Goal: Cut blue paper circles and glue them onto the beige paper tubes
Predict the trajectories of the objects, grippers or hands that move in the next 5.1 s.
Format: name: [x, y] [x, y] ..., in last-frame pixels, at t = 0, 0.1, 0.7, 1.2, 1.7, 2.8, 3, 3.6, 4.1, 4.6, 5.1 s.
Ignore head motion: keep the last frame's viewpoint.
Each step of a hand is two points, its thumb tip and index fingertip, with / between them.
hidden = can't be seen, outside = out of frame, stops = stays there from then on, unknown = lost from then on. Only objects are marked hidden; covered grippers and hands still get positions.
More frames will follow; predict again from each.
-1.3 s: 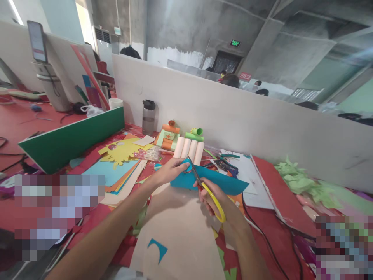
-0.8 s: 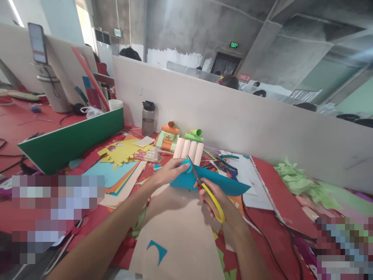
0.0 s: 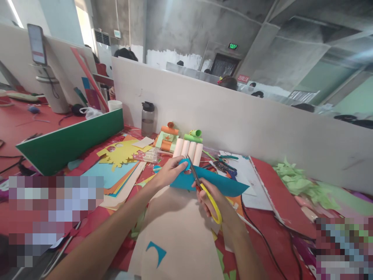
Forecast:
yellow-handled scissors: [202, 187] [202, 187] [201, 187] [201, 187] [202, 187] [202, 188] [203, 188] [210, 187] [224, 182] [208, 186] [211, 190]
blue paper sheet with cutouts: [207, 180] [208, 180] [206, 180] [206, 181] [206, 182] [201, 184] [201, 185] [197, 190] [200, 209] [198, 211] [198, 211]
small blue paper circle: hidden hidden hidden hidden hidden hidden hidden [182, 170] [174, 170] [165, 170] [156, 163]
left hand: [192, 162]/[189, 169] [192, 162]/[189, 168] [192, 163]/[189, 172] [191, 165]/[189, 173] [190, 164]/[188, 171] [190, 168]/[184, 173] [190, 169]/[185, 174] [189, 175]/[185, 178] [178, 175]/[170, 179] [165, 174]/[166, 175] [152, 161]/[155, 160]
right hand: [196, 189]/[192, 186] [196, 189]/[192, 187] [194, 191]/[192, 187] [195, 189]/[193, 189] [194, 190]/[194, 189] [198, 190]/[194, 190] [198, 191]/[194, 191] [204, 186]/[198, 187] [211, 184]/[208, 177] [207, 190]/[204, 183] [215, 195]/[207, 189]

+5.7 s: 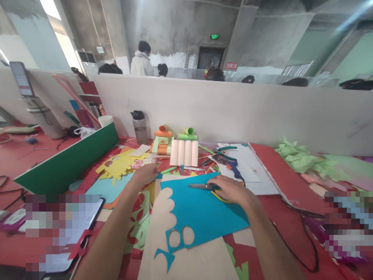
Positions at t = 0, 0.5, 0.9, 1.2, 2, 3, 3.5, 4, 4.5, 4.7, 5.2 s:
yellow-handled scissors: [212, 188] [212, 189] [208, 192] [223, 198] stops
small blue paper circle: [159, 176] [161, 176] [161, 174] [162, 174] [164, 176] [162, 176] [162, 175] [162, 175] [181, 175] [184, 177] [180, 172]
small blue paper circle: [158, 179] [158, 179] [158, 179] [158, 179] [158, 179] [158, 179] [158, 179] [158, 180] [180, 180] [183, 182] [186, 177]
left hand: [155, 175]/[156, 173] [157, 174]/[161, 173] [158, 172]/[160, 173] [162, 172]/[161, 169] [162, 178]/[167, 177] [159, 181]/[165, 176] [162, 180]/[164, 175] [163, 176]/[158, 176] [183, 178]/[177, 180] [186, 185]/[182, 181] [181, 173]/[177, 172]
right hand: [218, 190]/[208, 186] [218, 189]/[209, 186] [209, 181]/[203, 179] [201, 180]/[196, 180] [194, 180]/[190, 179] [187, 192]/[184, 184] [188, 192]/[184, 185] [188, 192]/[185, 185] [185, 179]/[183, 174] [185, 178]/[186, 174] [188, 176]/[189, 174]

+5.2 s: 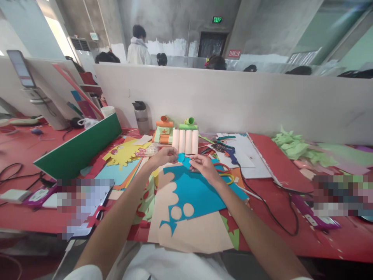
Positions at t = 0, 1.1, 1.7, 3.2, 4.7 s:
small blue paper circle: [181, 158] [185, 160] [182, 156] [170, 169] [174, 169]
left hand: [182, 158]/[179, 158] [186, 163]/[183, 160] [182, 158]/[180, 158] [169, 174]/[171, 166] [174, 172]/[171, 169]
right hand: [189, 161]/[189, 160] [187, 163]/[188, 162] [190, 161]/[190, 160] [188, 194]/[184, 191] [188, 196]/[183, 191]

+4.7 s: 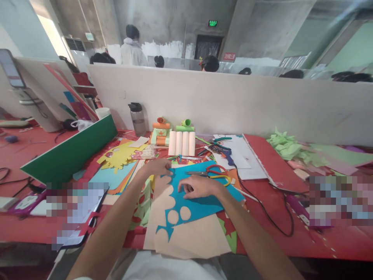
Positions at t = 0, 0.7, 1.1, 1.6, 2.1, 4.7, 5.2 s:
blue paper sheet with cutouts: [195, 197] [195, 197] [195, 194] [191, 189] [191, 186] [187, 169] [187, 169]
small blue paper circle: [171, 171] [171, 168] [170, 165] [168, 166] [167, 164] hidden hidden
left hand: [171, 174]/[168, 172] [179, 177]/[173, 174] [173, 172]/[172, 169] [168, 172]/[172, 171] [168, 169]/[172, 169] [165, 154]/[168, 153] [165, 154]/[168, 152]
right hand: [185, 199]/[180, 193] [185, 199]/[180, 194] [183, 193]/[180, 188] [192, 173]/[189, 170] [204, 162]/[192, 154] unknown

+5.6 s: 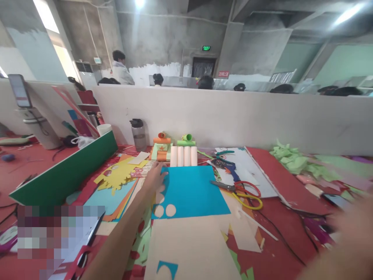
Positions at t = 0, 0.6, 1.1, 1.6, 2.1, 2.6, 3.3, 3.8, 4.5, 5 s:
small blue paper circle: hidden hidden hidden [162, 177] hidden hidden [154, 183] stops
light green pen: hidden hidden hidden hidden hidden hidden [158, 164] [151, 165] [188, 180] [188, 181]
left hand: [166, 171]/[167, 167] [161, 164]/[162, 167] [163, 179]/[164, 178] [160, 172]/[162, 170] [152, 179]/[155, 176] [161, 177]/[161, 169] [148, 171]/[153, 165] [152, 164]/[151, 165] [181, 184]/[185, 182] [156, 185]/[158, 187]

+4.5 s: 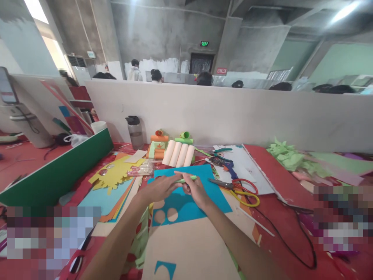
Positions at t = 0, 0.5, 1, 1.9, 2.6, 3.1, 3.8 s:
light green pen: [187, 179] [186, 180] [186, 183] [186, 187] [188, 182] stops
left hand: [180, 183]/[184, 181] [154, 184]/[156, 187] [165, 208]/[175, 201] [166, 204]/[174, 199] [173, 202]/[176, 200] [173, 205]/[176, 203] [174, 203]/[176, 203]
right hand: [183, 173]/[174, 174] [179, 180]/[179, 182] [177, 180]/[174, 183] [180, 184]/[173, 179] [178, 181]/[176, 184] [178, 186]/[179, 190] [178, 186]/[180, 190]

